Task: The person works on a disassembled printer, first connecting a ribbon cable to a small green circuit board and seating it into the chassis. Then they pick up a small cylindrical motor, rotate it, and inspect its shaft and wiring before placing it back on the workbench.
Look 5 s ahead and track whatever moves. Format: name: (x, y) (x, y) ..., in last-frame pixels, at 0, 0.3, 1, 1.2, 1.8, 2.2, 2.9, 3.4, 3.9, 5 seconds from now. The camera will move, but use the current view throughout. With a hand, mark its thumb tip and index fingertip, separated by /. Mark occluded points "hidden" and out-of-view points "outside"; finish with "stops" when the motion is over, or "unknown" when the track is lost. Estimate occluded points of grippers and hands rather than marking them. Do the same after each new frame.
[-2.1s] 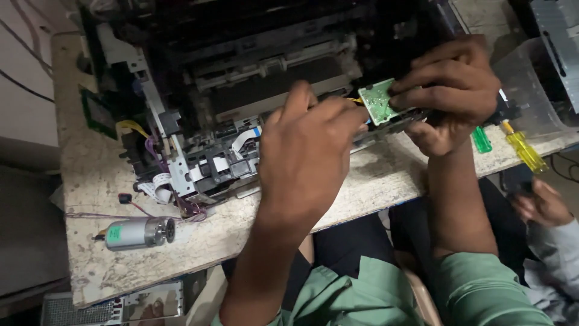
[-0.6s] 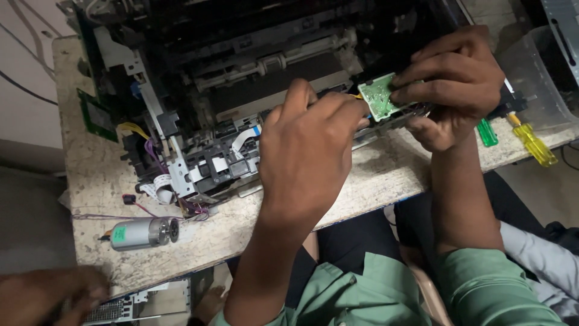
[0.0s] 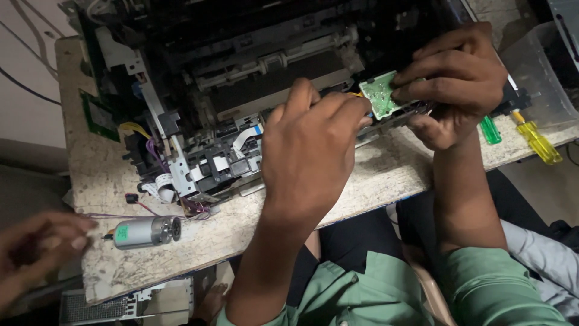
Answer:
small green circuit board: (382, 95) (383, 102) (265, 95) (256, 89) (263, 91) (259, 94) (281, 81) (295, 78) (311, 71) (331, 82)
white ribbon cable with blue tip: (368, 116) (368, 120) (245, 109) (235, 102) (246, 105) (240, 108) (264, 97) (280, 93) (294, 89) (313, 96)
left hand: (365, 118)/(364, 104) (371, 128)/(370, 105) (256, 119)/(249, 90) (244, 110)/(235, 79) (249, 116)/(241, 90) (243, 118)/(233, 95) (267, 106)/(258, 88) (281, 103)/(273, 89) (295, 99)/(289, 87) (312, 108)/(308, 88)
right hand: (402, 125)/(396, 88) (401, 132)/(396, 98) (278, 126)/(280, 95) (266, 120)/(268, 91) (273, 118)/(276, 92) (269, 118)/(275, 96) (295, 113)/(296, 84) (308, 109)/(308, 82) (327, 100)/(324, 75) (346, 109)/(346, 82)

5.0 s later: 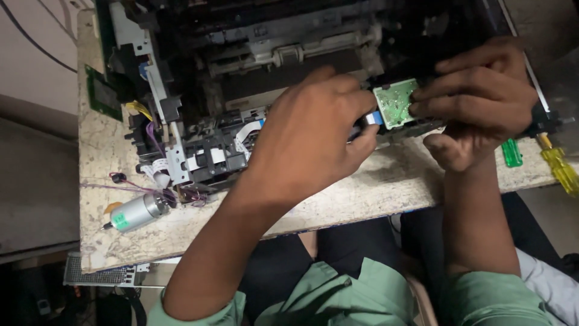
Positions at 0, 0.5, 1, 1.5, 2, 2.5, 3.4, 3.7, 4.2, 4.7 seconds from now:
small green circuit board: (397, 102) (397, 112) (397, 118) (399, 124) (394, 126) (399, 126) (418, 115) (417, 115) (423, 122) (423, 125)
white ribbon cable with blue tip: (374, 119) (372, 128) (373, 134) (374, 140) (370, 144) (373, 143) (398, 133) (401, 132) (406, 139) (403, 141)
left hand: (370, 134)/(367, 107) (371, 141)/(368, 115) (373, 147)/(368, 122) (374, 152)/(369, 130) (369, 157)/(366, 135) (370, 153)/(368, 133) (397, 143)/(393, 125) (401, 145)/(400, 127) (407, 148)/(405, 133) (406, 152)/(402, 136)
right hand: (416, 140)/(414, 103) (415, 152)/(413, 112) (415, 162)/(414, 117) (416, 170)/(413, 125) (412, 170)/(409, 127) (414, 173)/(413, 129) (425, 144)/(432, 117) (416, 136)/(428, 122) (421, 142)/(432, 126) (419, 145)/(431, 131)

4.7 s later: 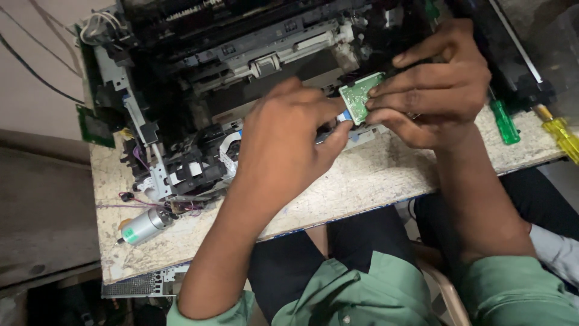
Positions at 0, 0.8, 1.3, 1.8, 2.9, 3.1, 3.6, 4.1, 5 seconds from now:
small green circuit board: (363, 98) (375, 99) (384, 102) (388, 103) (382, 99) (381, 100) (377, 102) (374, 108) (374, 117)
white ribbon cable with blue tip: (344, 116) (350, 121) (354, 123) (360, 121) (361, 121) (360, 121) (356, 121) (348, 122) (338, 134)
left hand: (347, 126)/(342, 111) (342, 120)/(339, 114) (352, 121)/(345, 111) (355, 118)/(354, 111) (359, 111)/(349, 117) (356, 113)/(352, 115) (360, 108)/(349, 110) (353, 111)/(336, 117) (318, 137)/(332, 120)
right hand: (362, 118)/(372, 103) (370, 115)/(386, 105) (380, 120)/(394, 113) (384, 114)/(397, 105) (383, 107)/(392, 101) (382, 106)/(391, 102) (370, 109)/(382, 105) (370, 119)/(383, 112) (372, 126)/(381, 122)

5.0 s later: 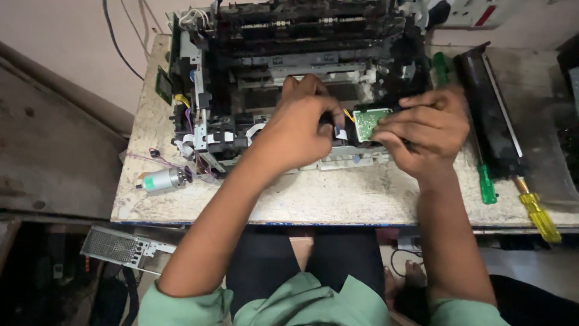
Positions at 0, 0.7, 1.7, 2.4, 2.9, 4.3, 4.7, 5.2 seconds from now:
white ribbon cable with blue tip: (341, 134) (340, 143) (355, 140) (358, 143) (360, 145) hidden hidden (361, 145)
left hand: (324, 132)/(339, 121) (331, 152)/(350, 143) (348, 144)/(349, 134) (352, 145)/(346, 141) (351, 141)/(350, 137) (350, 142)/(341, 145) (353, 141)/(345, 139) (354, 141)/(349, 138)
right hand: (369, 130)/(378, 130) (370, 136)/(379, 134) (371, 137)/(380, 135) (374, 139)/(385, 134) (374, 141)/(384, 134) (373, 137)/(383, 133) (372, 136)/(383, 132) (370, 142)/(381, 136)

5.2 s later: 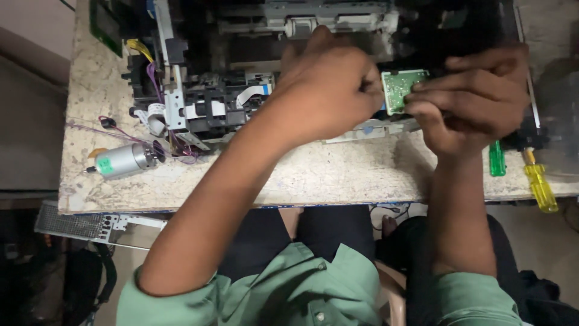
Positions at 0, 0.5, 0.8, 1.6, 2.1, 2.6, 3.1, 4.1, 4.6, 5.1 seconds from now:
small green circuit board: (404, 91) (400, 89) (398, 89) (395, 89) (395, 88) (394, 87) (396, 85) (397, 85) (398, 81) (409, 75)
white ribbon cable with blue tip: (383, 107) (383, 107) (381, 109) (378, 103) (379, 103) (383, 103) (382, 103) (380, 104) (390, 117) (403, 135)
left hand: (375, 102)/(368, 97) (374, 98)/(363, 91) (371, 98)/(360, 91) (365, 103)/(355, 91) (363, 100)/(356, 90) (367, 100)/(359, 92) (367, 100)/(360, 90) (360, 92)/(353, 81) (361, 90)/(355, 82) (374, 75)/(360, 61)
right hand: (400, 104)/(410, 96) (394, 101)/(406, 95) (391, 103)/(405, 98) (395, 99)/(407, 99) (391, 96)/(406, 97) (391, 97)/(405, 96) (393, 94)/(407, 94) (395, 94)/(408, 93) (399, 89)/(411, 90) (509, 114)/(518, 38)

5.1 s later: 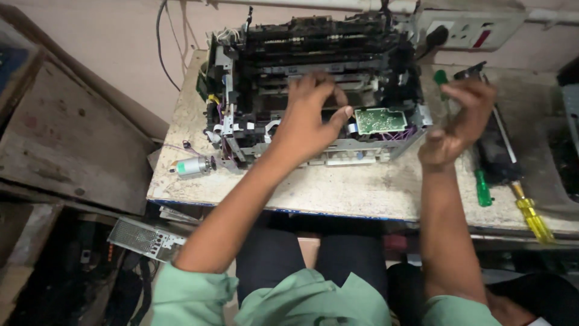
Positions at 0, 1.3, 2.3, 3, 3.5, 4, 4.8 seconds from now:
disassembled printer chassis: (314, 91) (314, 95) (308, 100) (274, 112) (277, 111) (291, 115) (297, 106)
left hand: (349, 114)/(341, 105) (170, 163)/(178, 141) (195, 151)/(185, 117) (147, 144)/(159, 136) (148, 149)/(162, 144) (409, 202)/(389, 154) (395, 150)/(393, 139)
right hand: (434, 133)/(444, 91) (413, 101)/(432, 93) (430, 108)/(439, 106) (406, 86)/(402, 67) (413, 106)/(393, 98) (378, 91)/(368, 86) (422, 117)/(403, 106)

